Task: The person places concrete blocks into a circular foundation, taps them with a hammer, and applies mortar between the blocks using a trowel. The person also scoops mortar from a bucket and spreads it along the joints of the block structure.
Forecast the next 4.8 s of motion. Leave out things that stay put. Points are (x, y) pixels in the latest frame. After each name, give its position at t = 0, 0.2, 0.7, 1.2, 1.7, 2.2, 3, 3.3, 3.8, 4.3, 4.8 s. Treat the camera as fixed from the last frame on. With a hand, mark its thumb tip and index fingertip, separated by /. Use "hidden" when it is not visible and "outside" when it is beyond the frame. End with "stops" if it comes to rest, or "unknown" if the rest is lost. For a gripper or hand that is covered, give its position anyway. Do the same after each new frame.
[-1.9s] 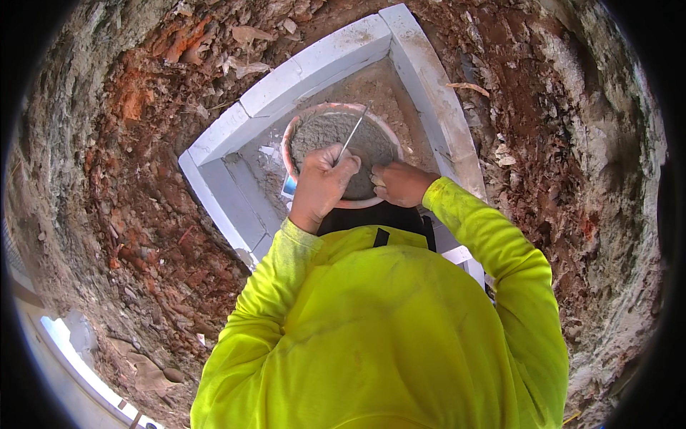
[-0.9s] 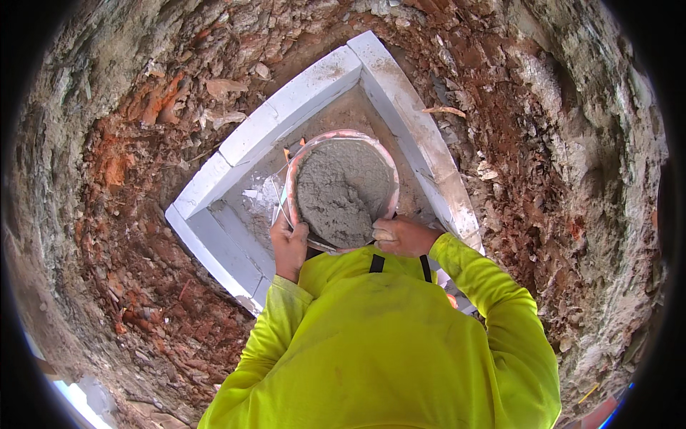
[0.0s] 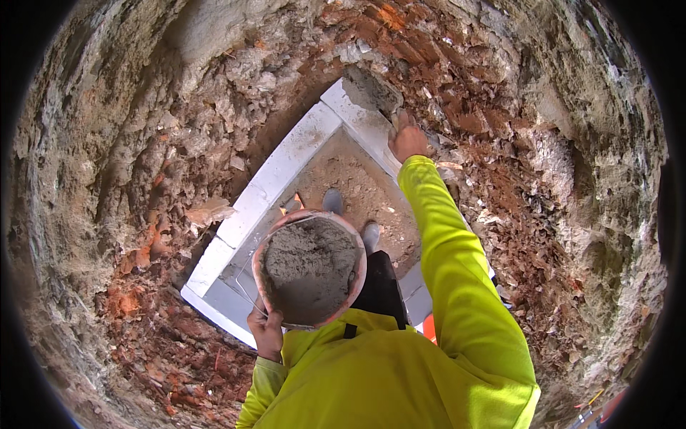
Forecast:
orange mortar bucket with wire handle: (310, 268) (313, 267) (347, 270) (345, 271) (310, 266) (316, 258) (357, 270) (344, 260) (313, 266) (315, 273) (330, 265)
wooden-handled trowel: (377, 97) (394, 150) (363, 251) (352, 298) (400, 139) (349, 221) (361, 290) (360, 288) (391, 123) (380, 109) (363, 237)
left hand: (277, 312)/(277, 292) (281, 312)/(283, 293) (314, 309)/(302, 281) (315, 309)/(305, 283) (283, 311)/(282, 292) (287, 305)/(286, 282) (322, 304)/(315, 276) (309, 301)/(308, 280) (280, 306)/(282, 290) (281, 315)/(281, 295) (297, 305)/(295, 280)
right hand: (394, 139)/(401, 124) (411, 196)/(411, 169) (406, 285)/(404, 270) (370, 323)/(374, 316) (411, 193)/(419, 182) (401, 252)/(396, 233) (376, 317)/(378, 305) (393, 321)/(399, 311) (397, 167)/(405, 156) (384, 149)/(388, 140) (385, 262)/(378, 249)

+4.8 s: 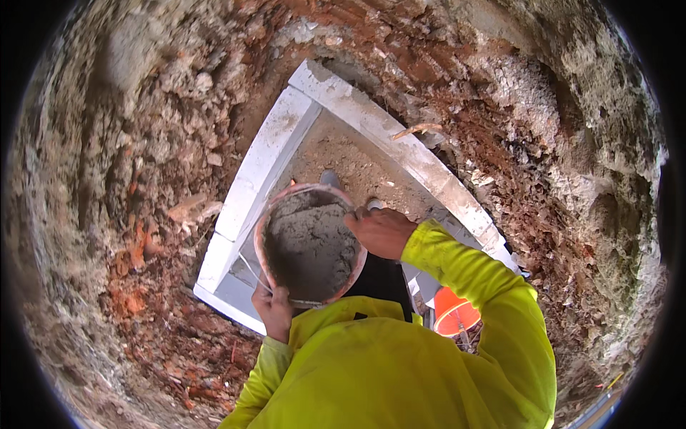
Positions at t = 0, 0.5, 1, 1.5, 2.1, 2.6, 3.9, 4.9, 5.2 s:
orange mortar bucket with wire handle: (310, 245) (341, 257) (323, 250) (292, 252) (291, 241) (316, 254) (283, 255) (325, 250) (343, 264)
wooden-handled trowel: (341, 212) (364, 247) (333, 276) (286, 101) (313, 209) (343, 214) (288, 84) (345, 204) (363, 262)
left hand: (281, 287)/(277, 262) (315, 293)/(305, 269) (300, 294)/(288, 271) (277, 298)/(267, 276) (278, 287)/(266, 265) (309, 296)/(294, 272) (266, 303)/(259, 283) (312, 295)/(302, 275) (327, 304)/(312, 281)
right hand: (366, 236)/(358, 223) (382, 270)/(384, 256) (369, 310)/(361, 296) (299, 117)/(302, 124) (365, 217)/(352, 201) (384, 245)/(381, 231) (291, 92)/(286, 100) (385, 232)/(381, 219) (389, 283)/(391, 272)

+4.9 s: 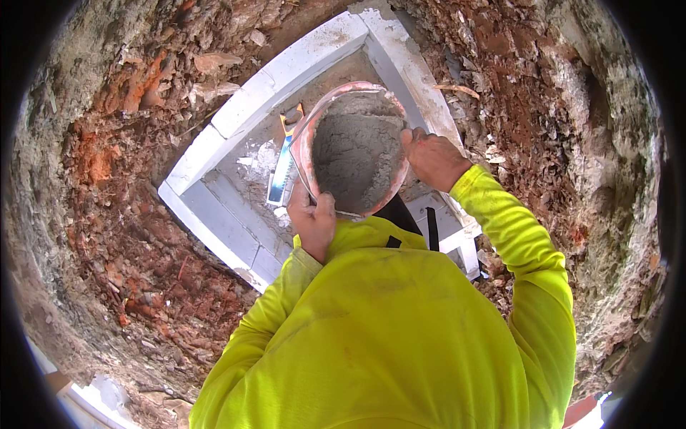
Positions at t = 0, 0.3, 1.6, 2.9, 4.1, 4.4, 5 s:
orange mortar bucket with wire handle: (355, 150) (366, 172) (309, 152) (378, 172) (308, 149) (273, 145) (269, 147)
wooden-handled trowel: (383, 119) (374, 185) (383, 17) (393, 190) (342, 148) (353, 52) (341, 12)
left hand: (323, 196)/(319, 171) (331, 213)/(325, 181) (267, 189)/(267, 167) (340, 203)/(332, 171) (275, 193)/(264, 166) (242, 186)/(235, 163) (231, 180)/(232, 165)
right hand: (413, 158)/(411, 145) (394, 214)/(396, 205) (387, 56)/(394, 47) (441, 226)/(438, 216) (375, 192)/(367, 173) (356, 93)/(356, 90) (341, 17)/(329, 19)

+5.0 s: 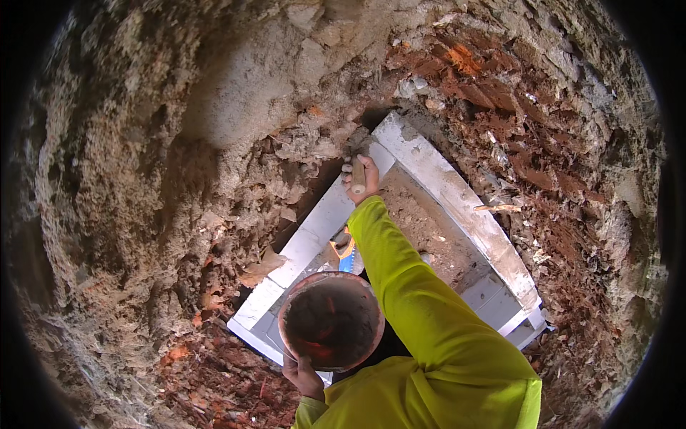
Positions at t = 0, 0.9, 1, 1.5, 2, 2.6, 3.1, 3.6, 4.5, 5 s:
orange mortar bucket with wire handle: (331, 321) (385, 367) (388, 375) (409, 391) (423, 412) (365, 277) (375, 293) (429, 357) (461, 378) (461, 402)
wooden-handled trowel: (358, 148) (386, 330) (378, 366) (400, 362) (397, 369) (458, 164) (404, 311) (429, 320) (462, 402) (430, 388)
left hand: (305, 357)/(302, 343) (352, 385)/(333, 368) (353, 393)/(333, 377) (366, 407)/(351, 399) (398, 426)/(405, 417) (324, 311)/(315, 286) (334, 324)/(318, 298) (376, 378)/(368, 361) (398, 408)/(398, 398) outside
right hand: (360, 155)/(349, 160) (423, 351)/(416, 338) (424, 363)/(416, 353) (441, 363)/(438, 352) (421, 385)/(415, 376) (458, 220)/(468, 204) (445, 328)/(440, 309) (478, 335)/(474, 317) (515, 382)/(512, 380) (479, 378)/(476, 367)

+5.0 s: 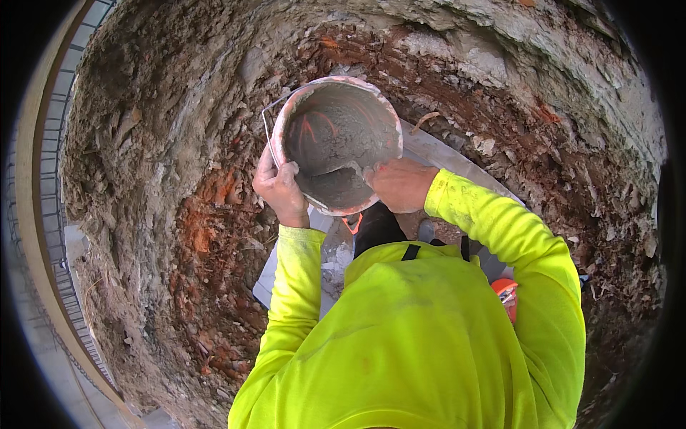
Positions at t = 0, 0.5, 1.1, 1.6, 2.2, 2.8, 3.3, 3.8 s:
orange mortar bucket with wire handle: (337, 145) (345, 145) (344, 150) (327, 139) (316, 186) (308, 206) stops
wooden-handled trowel: (338, 173) (355, 155) (355, 146) (344, 160) (350, 120) (398, 122) (361, 146) (399, 139)
left hand: (295, 167)/(284, 134) (299, 165)/(288, 135) (308, 157)/(297, 131) (298, 161)/(291, 122) (288, 209)/(279, 195) (283, 225)/(278, 215) (285, 226)/(280, 216) (286, 218)/(280, 207)
right hand: (392, 181)/(382, 168) (396, 176)/(385, 157) (396, 167)/(387, 144) (368, 174)/(369, 185) (371, 157)/(370, 147) (402, 142)/(405, 135) (361, 147)/(363, 143) (396, 156)/(401, 151)

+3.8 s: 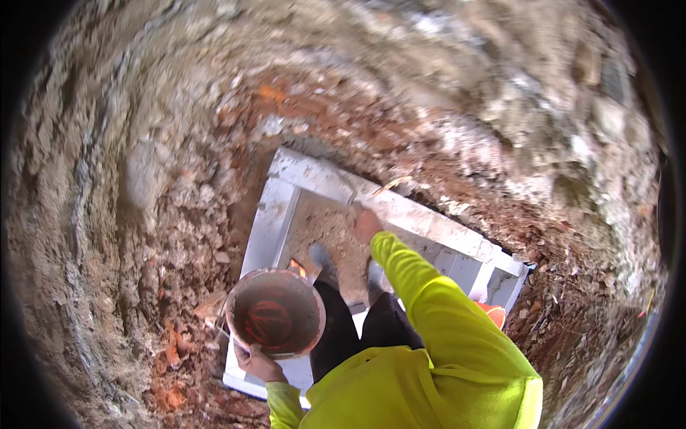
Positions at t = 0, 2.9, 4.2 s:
wooden-handled trowel: (353, 197) outside (509, 405)
right hand: (352, 220)/(357, 211) (474, 416)/(468, 419) (502, 390)/(498, 392)

